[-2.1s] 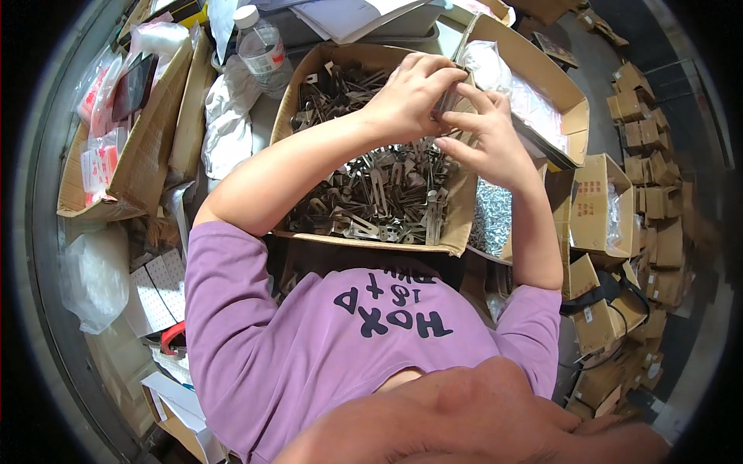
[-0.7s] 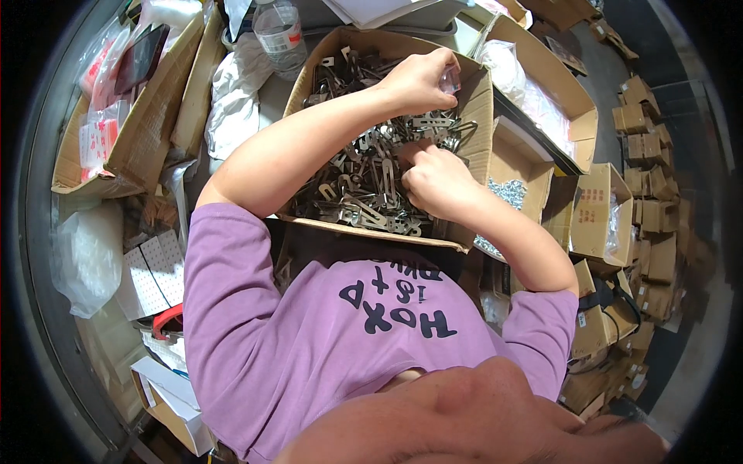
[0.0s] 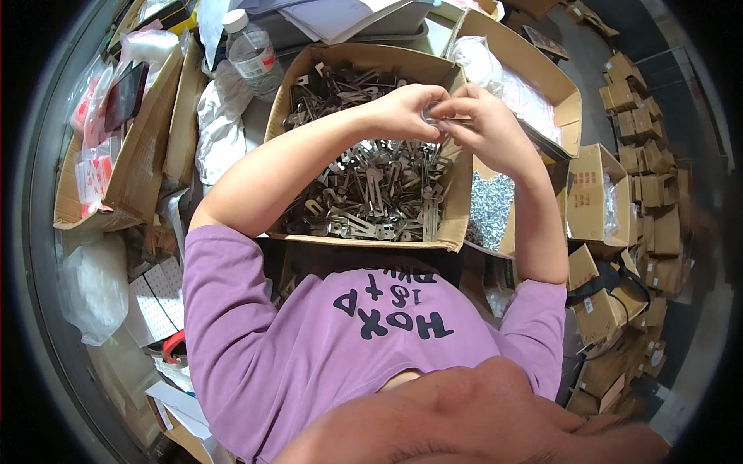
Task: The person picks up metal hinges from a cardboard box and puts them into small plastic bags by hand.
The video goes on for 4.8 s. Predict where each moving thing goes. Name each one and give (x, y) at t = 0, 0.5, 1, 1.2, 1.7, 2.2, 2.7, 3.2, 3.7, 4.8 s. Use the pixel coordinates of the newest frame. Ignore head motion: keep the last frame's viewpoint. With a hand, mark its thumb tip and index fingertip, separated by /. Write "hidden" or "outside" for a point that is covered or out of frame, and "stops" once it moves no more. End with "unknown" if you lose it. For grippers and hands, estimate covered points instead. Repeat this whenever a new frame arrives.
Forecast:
small clear plastic bag: (431, 114) (438, 113) (439, 118) (441, 128) (436, 118) (438, 111) (437, 109) (441, 112) (447, 113) hidden
pinch of small silver screws: hidden hidden (485, 163) (486, 146) hidden hidden hidden hidden hidden hidden
left hand: (442, 138)/(446, 117) (456, 136)/(458, 117) (453, 142)/(457, 123) (449, 151)/(458, 132) (445, 140)/(454, 122) (444, 133)/(453, 115) (446, 131)/(456, 109) (449, 104)/(449, 101) (445, 93)/(448, 95) (447, 106)/(449, 94)
right hand: (448, 125)/(440, 110) (481, 177)/(477, 168) (489, 166)/(487, 159) (490, 148)/(489, 140) (475, 62)/(466, 54) (464, 65)/(459, 62) (458, 102)/(451, 93) (461, 114)/(463, 109) (478, 125)/(480, 125) (525, 108)/(526, 107)

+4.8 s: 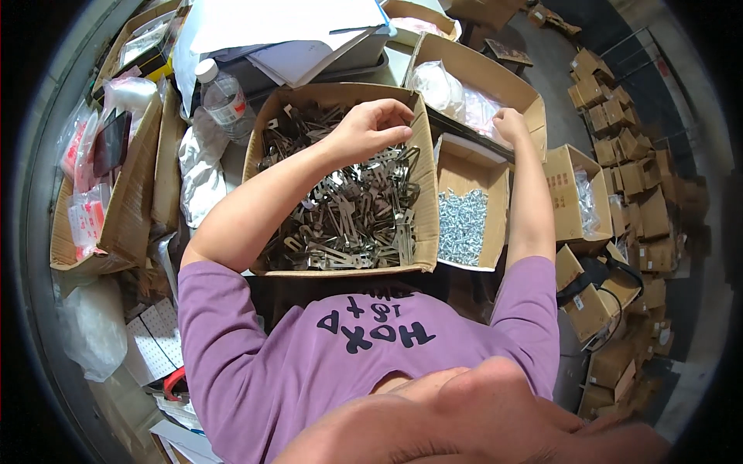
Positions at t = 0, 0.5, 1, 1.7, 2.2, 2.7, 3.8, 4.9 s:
small clear plastic bag: hidden hidden (480, 106) (414, 128) (401, 130) (370, 97) (381, 141) (394, 133)
left hand: (409, 133)/(411, 121) (409, 133)/(410, 121) (411, 127)/(412, 106) (413, 133)/(410, 130) (409, 144)/(412, 114) (384, 114)/(374, 97) (406, 141)/(398, 126) (417, 163)/(414, 136)
right hand: (492, 122)/(493, 120) (491, 122)/(491, 119) (486, 103)/(482, 97) (446, 129)/(443, 121) (415, 159)/(409, 140) (420, 161)/(415, 161) (435, 127)/(432, 116) (449, 147)/(448, 143)

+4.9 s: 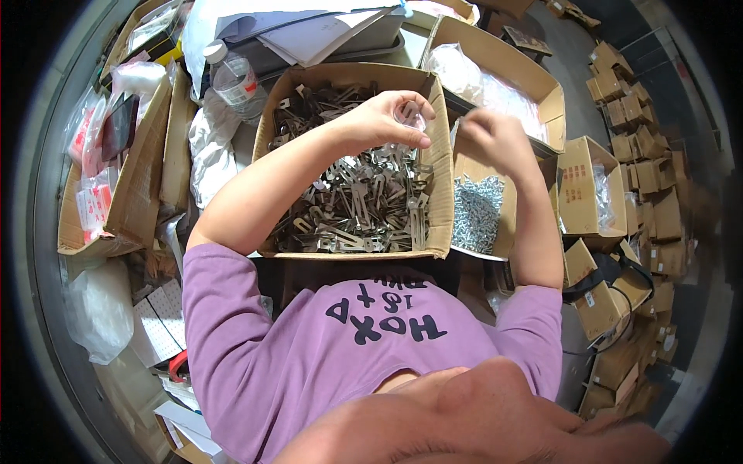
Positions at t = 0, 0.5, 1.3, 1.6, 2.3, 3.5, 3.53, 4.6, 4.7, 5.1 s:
small clear plastic bag: (409, 115) (410, 121) (413, 125) (412, 120) (412, 117) (427, 126) (425, 129) (579, 129) (612, 142) hidden
left hand: (432, 146)/(430, 118) (429, 151)/(429, 124) (431, 156)/(430, 131) (431, 151)/(430, 125) (430, 146)/(431, 120) (430, 130)/(431, 116) (428, 125)/(429, 118) (418, 106)/(425, 102) (424, 112)/(430, 104) (421, 123)/(425, 113)
right hand: (465, 131)/(464, 127) (467, 176)/(466, 171) (440, 74)/(432, 69) (441, 74)/(436, 72) (451, 78)/(456, 72) (440, 130)/(442, 123) (441, 129)/(444, 122) (600, 140)/(600, 154) (623, 148)/(620, 160) (508, 121)/(514, 119)

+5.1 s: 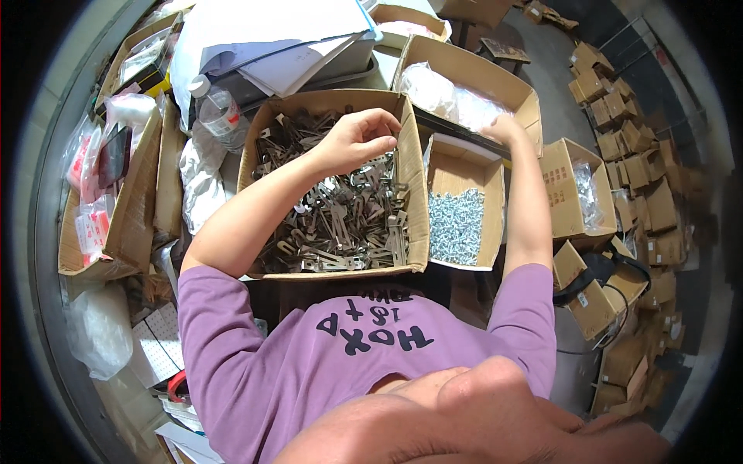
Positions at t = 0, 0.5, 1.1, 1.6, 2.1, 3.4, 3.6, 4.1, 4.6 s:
small clear plastic bag: hidden (497, 117) (412, 136) (379, 123) (390, 137) (382, 130) (382, 126) (369, 112) (359, 101)
left hand: (394, 143)/(398, 133) (397, 146)/(400, 135) (401, 146)/(406, 134) (387, 124)/(376, 125) (387, 145)/(383, 133) (388, 147)/(388, 115) (392, 148)/(392, 119) (388, 125)/(385, 103) (377, 118)/(371, 93)
right hand: (486, 131)/(492, 129) (496, 113)/(499, 111) (417, 123)/(416, 120) (426, 126)/(421, 124) (401, 156)/(400, 138) (419, 90)/(415, 90) (425, 85)/(424, 77) (393, 135)/(390, 127) (380, 172)/(377, 168)

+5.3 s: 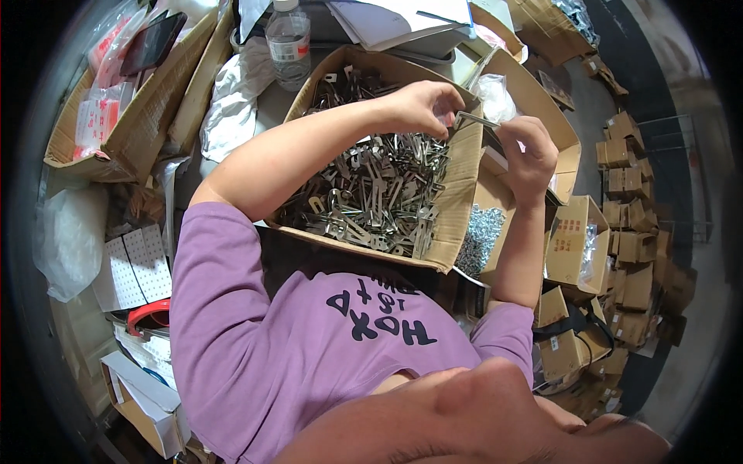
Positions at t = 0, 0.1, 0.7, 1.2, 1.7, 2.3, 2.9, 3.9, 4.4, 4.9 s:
small clear plastic bag: (443, 108) (449, 123) (451, 134) (448, 137) (450, 141) (451, 150) (449, 156) hidden hidden hidden
left hand: (444, 135)/(460, 111) (450, 148)/(467, 124) (460, 162)/(474, 133) (458, 168)/(471, 136) (456, 169)/(471, 140) (452, 173)/(477, 146) (465, 145)/(460, 147) (464, 143)/(463, 132) (457, 141)/(456, 130) (457, 149)/(459, 132)
right hand: (495, 131)/(501, 126) (489, 134)/(496, 130) (475, 200)/(475, 195) (468, 204)/(467, 197) (478, 197)/(476, 192) (460, 174)/(463, 162) (466, 153)/(466, 152) (582, 177)/(580, 175) (525, 156)/(525, 153) (549, 141)/(550, 145)

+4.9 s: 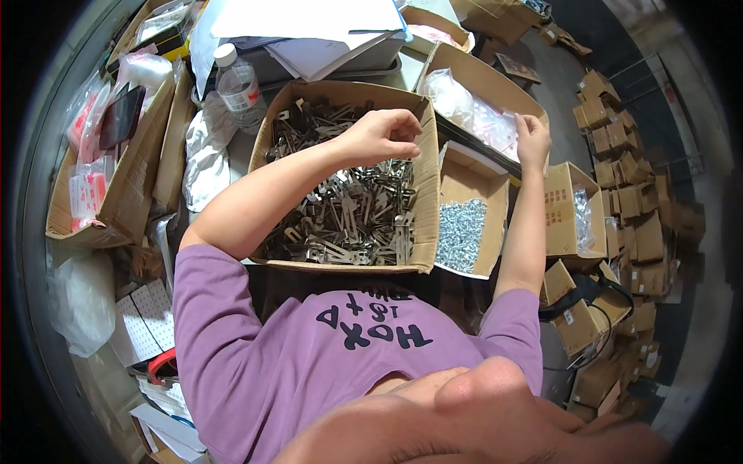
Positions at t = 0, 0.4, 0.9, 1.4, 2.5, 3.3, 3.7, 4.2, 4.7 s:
small clear plastic bag: (511, 125) (423, 139) (410, 127) (402, 143) (374, 84) (395, 108) (385, 119) (398, 131) (401, 143)
metal hinge: hidden hidden hidden hidden hidden (417, 112) (404, 121) (411, 146) hidden
left hand: (415, 151)/(415, 135) (420, 135)/(426, 131) (414, 134)/(412, 131) (404, 153)/(416, 128) (387, 95)/(378, 78) (403, 123)/(398, 106) (400, 121)/(395, 106) (408, 150)/(411, 131) (410, 167)/(417, 145)
right hand: (512, 118)/(515, 121) (431, 145)/(434, 137) (438, 143)/(443, 129) (404, 175)/(406, 152) (395, 137)/(397, 140) (413, 118)/(412, 118) (436, 132)/(419, 101) (425, 149)/(419, 136) (418, 138)/(417, 130)

